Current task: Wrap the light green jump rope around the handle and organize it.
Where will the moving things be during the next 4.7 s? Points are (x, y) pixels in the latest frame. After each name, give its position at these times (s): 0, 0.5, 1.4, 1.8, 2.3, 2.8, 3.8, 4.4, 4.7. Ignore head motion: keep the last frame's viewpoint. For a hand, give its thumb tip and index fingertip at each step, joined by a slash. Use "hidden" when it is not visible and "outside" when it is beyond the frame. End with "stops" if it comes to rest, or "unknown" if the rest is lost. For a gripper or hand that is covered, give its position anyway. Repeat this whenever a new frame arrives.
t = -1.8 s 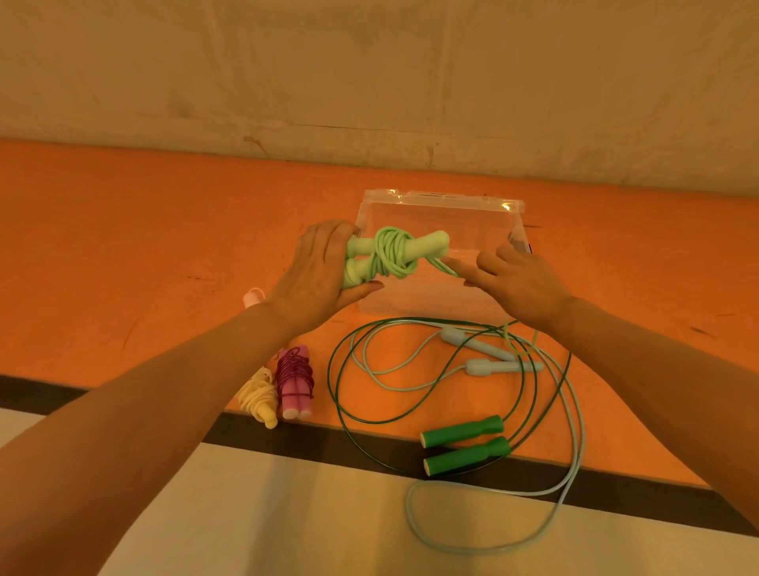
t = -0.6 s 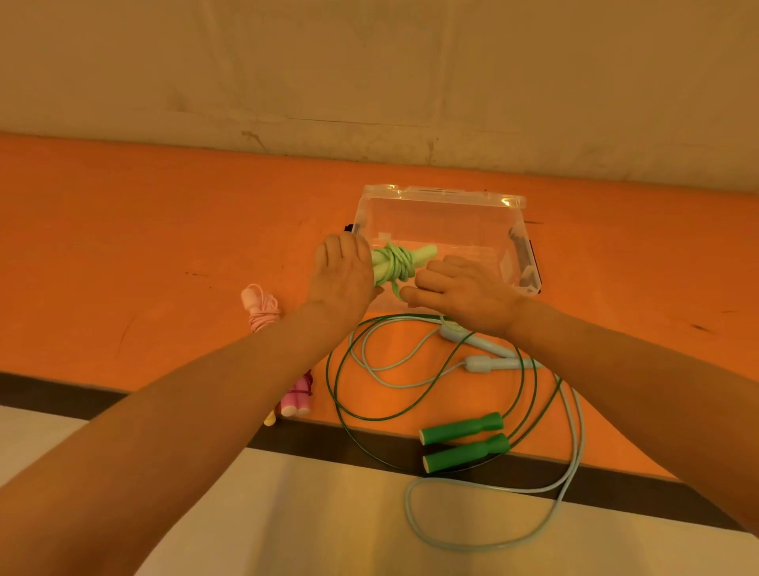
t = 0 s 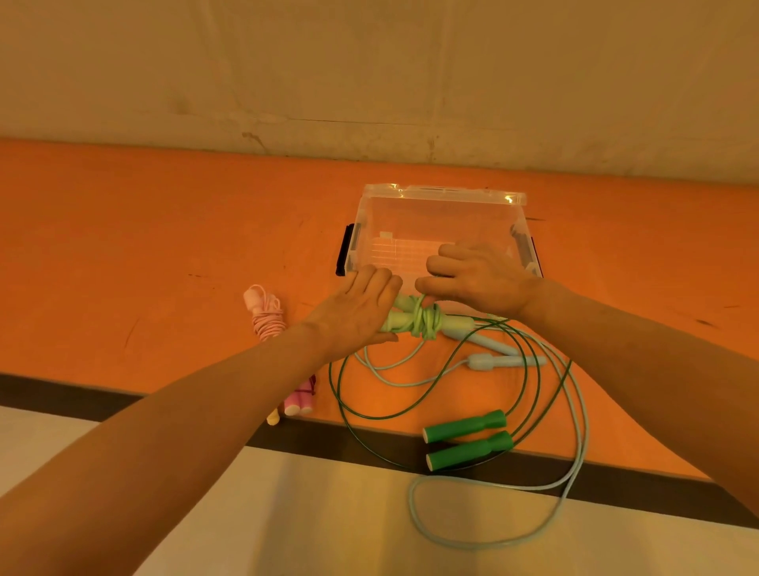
light green jump rope: (422, 321) (426, 339) (379, 256) (383, 245) (394, 262) (421, 318) (418, 317) (402, 268) (397, 252)
left hand: (397, 337)/(390, 278) (403, 345)/(402, 287) (369, 277)/(338, 232) (382, 275)/(334, 238) (390, 290)/(344, 251) (398, 342)/(386, 285) (401, 330)/(393, 272) (400, 288)/(372, 248) (398, 278)/(365, 247)
right hand: (418, 285)/(422, 276) (444, 273)/(436, 267) (493, 287)/(445, 256) (452, 298)/(441, 291) (410, 303)/(406, 302) (411, 297)/(428, 284) (473, 262)/(449, 262) (455, 257)/(451, 256) (443, 266)/(450, 261)

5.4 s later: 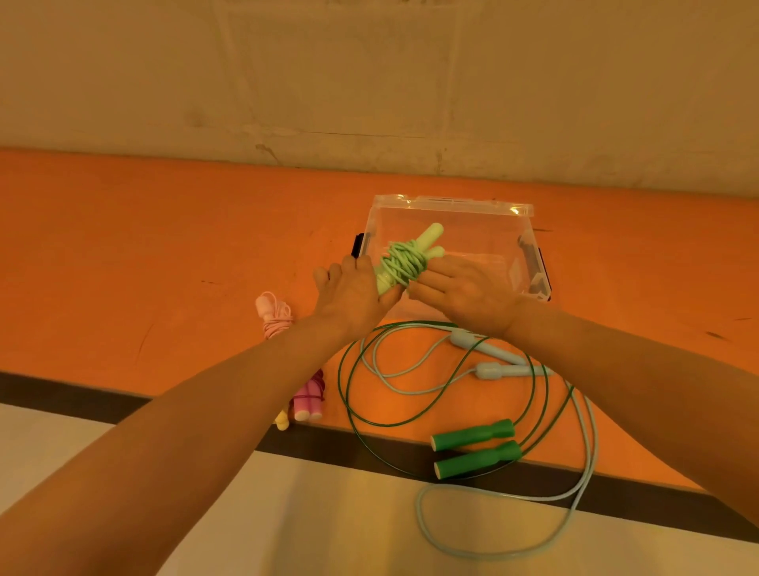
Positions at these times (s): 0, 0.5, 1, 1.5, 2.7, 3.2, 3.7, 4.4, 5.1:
light green jump rope: (404, 261) (405, 264) (407, 280) (410, 281) (424, 267) (416, 262) (426, 271) (424, 295) (423, 285)
left hand: (399, 281)/(365, 270) (410, 283)/(370, 263) (410, 296)/(385, 257) (412, 298)/(401, 258) (423, 265)/(421, 256) (405, 269)/(404, 259) (411, 258)/(418, 252) (414, 272)/(415, 268) (409, 260)/(409, 258)
right hand: (418, 282)/(417, 287) (420, 267)/(425, 265) (419, 290)/(422, 282) (417, 285)/(419, 274) (431, 252)/(431, 251) (423, 257)/(424, 258) (431, 263)/(432, 259) (428, 276)/(427, 273) (431, 263)/(429, 266)

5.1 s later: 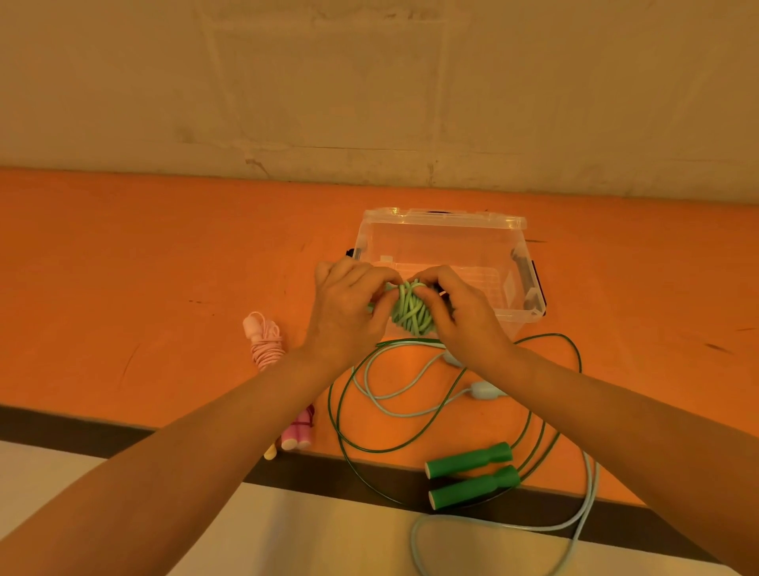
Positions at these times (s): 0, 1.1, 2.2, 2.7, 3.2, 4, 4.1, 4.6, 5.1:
light green jump rope: (410, 309) (421, 298) (420, 312) (425, 311) (419, 318) (433, 312) (432, 314) (417, 321) (421, 321)
left hand: (395, 284)/(395, 281) (417, 290)/(414, 291) (407, 309)/(398, 302) (401, 296)/(392, 293) (394, 292)/(401, 302) (419, 309)/(399, 313) (414, 306)/(395, 313) (401, 290)/(387, 303) (405, 303)/(400, 309)
right hand: (418, 286)/(417, 288) (425, 286)/(422, 274) (418, 305)/(405, 278) (426, 298)/(407, 281) (414, 303)/(399, 284) (418, 323)/(417, 294) (417, 322)/(416, 295) (415, 336)/(417, 311) (413, 313)/(418, 309)

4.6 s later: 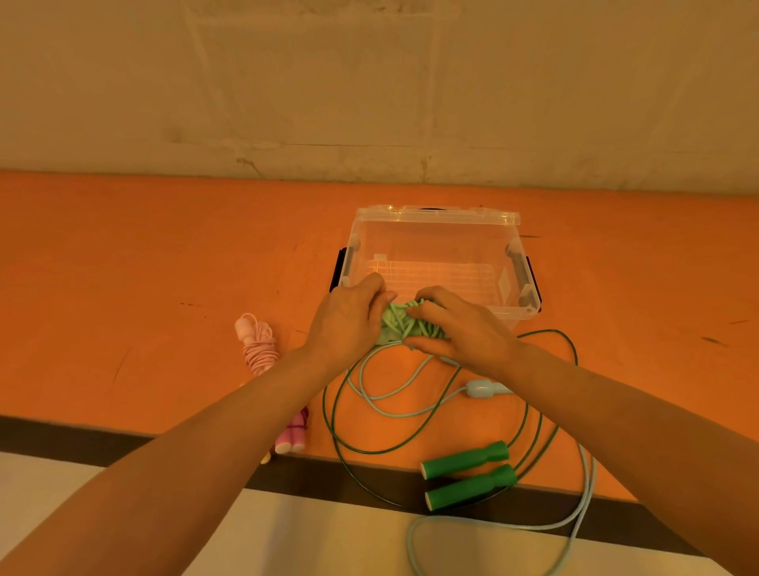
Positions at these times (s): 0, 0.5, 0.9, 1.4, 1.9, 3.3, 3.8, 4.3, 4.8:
light green jump rope: (408, 322) (413, 321) (412, 321) (384, 341) (332, 376) (220, 351) stops
left hand: (391, 290)/(378, 304) (396, 302)/(392, 309) (386, 316)/(391, 305) (358, 324)/(362, 318) (298, 391)/(290, 359) (208, 353)/(200, 331) (212, 358)/(206, 333) (251, 366)/(248, 333) (366, 352)/(367, 314)
right hand: (406, 336)/(408, 311) (404, 313)/(410, 309) (405, 316)/(404, 301) (372, 363)/(369, 320) (320, 396)/(330, 357) (219, 365)/(217, 337) (232, 372)/(228, 353) (280, 362)/(269, 339) (399, 354)/(389, 328)

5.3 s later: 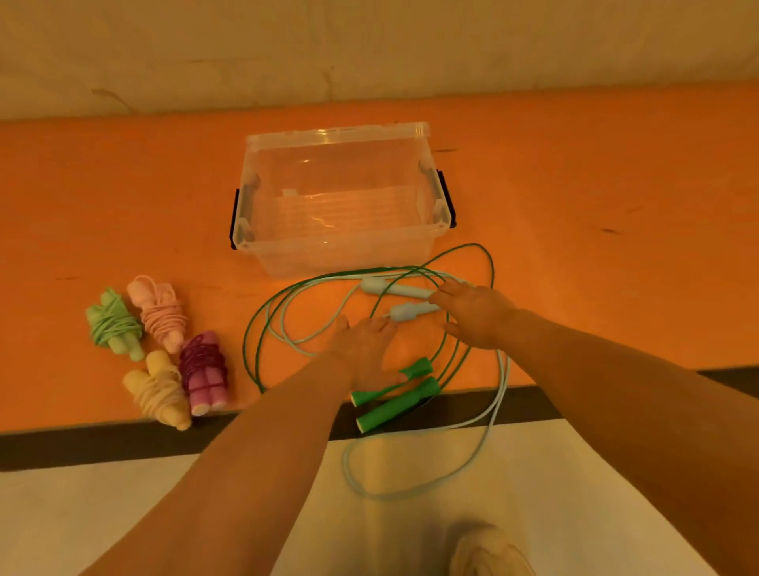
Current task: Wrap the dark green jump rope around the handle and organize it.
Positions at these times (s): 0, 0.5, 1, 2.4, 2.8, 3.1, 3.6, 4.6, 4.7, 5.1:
dark green jump rope: (396, 395) (406, 383) (376, 320) (252, 202) (263, 213) (280, 219) (284, 253) (275, 251) (269, 247) (265, 243)
left hand: (408, 372)/(398, 316) (391, 403)/(393, 361) (364, 333)/(365, 298) (255, 207)/(237, 199) (269, 195)/(254, 193) (279, 210)/(249, 185) (281, 270)/(254, 176) (221, 284)/(230, 245) (203, 286)/(217, 246) (200, 280)/(209, 236)
right hand: (441, 320)/(428, 294) (446, 338)/(436, 320) (422, 326)/(412, 306) (285, 234)/(285, 211) (250, 276)/(256, 215) (289, 265)/(279, 219) (321, 264)/(278, 226) (317, 249)/(316, 238) (329, 242)/(325, 234) (334, 238)/(332, 232)

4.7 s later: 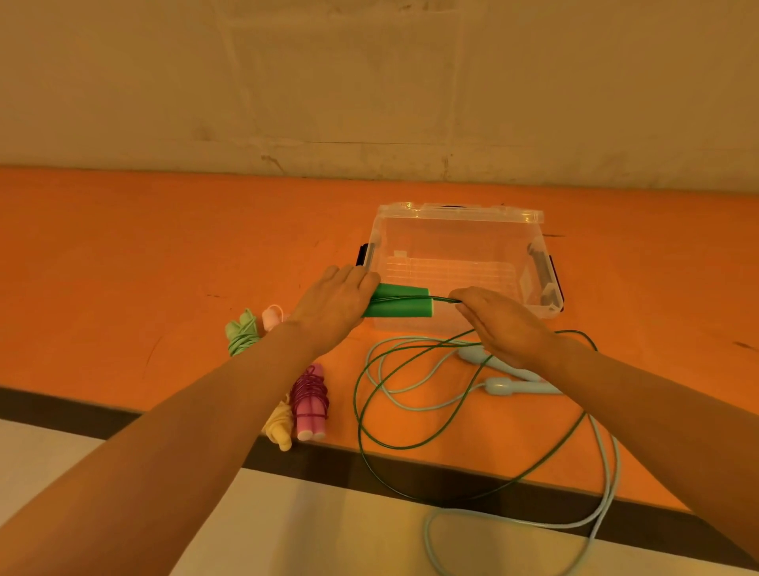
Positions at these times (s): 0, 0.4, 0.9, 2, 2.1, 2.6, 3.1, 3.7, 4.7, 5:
dark green jump rope: (393, 300) (389, 296) (365, 267) (429, 321) (433, 319) (441, 340) (419, 330) (387, 299) (407, 325) (425, 332)
left hand: (339, 325)/(359, 294) (338, 319)/(357, 285) (330, 282)/(327, 262) (389, 325)/(413, 296) (391, 329)/(414, 298) (394, 333)/(411, 320) (388, 318)/(405, 298) (357, 320)/(365, 285) (370, 317)/(379, 302) (381, 325)/(403, 304)
right hand: (458, 307)/(449, 298) (460, 304)/(454, 298) (438, 325)/(434, 312) (458, 293)/(461, 293) (461, 285)/(463, 286) (451, 282)/(448, 279) (453, 288)/(453, 282) (425, 317)/(414, 295) (431, 284)/(434, 280) (441, 282)/(441, 281)

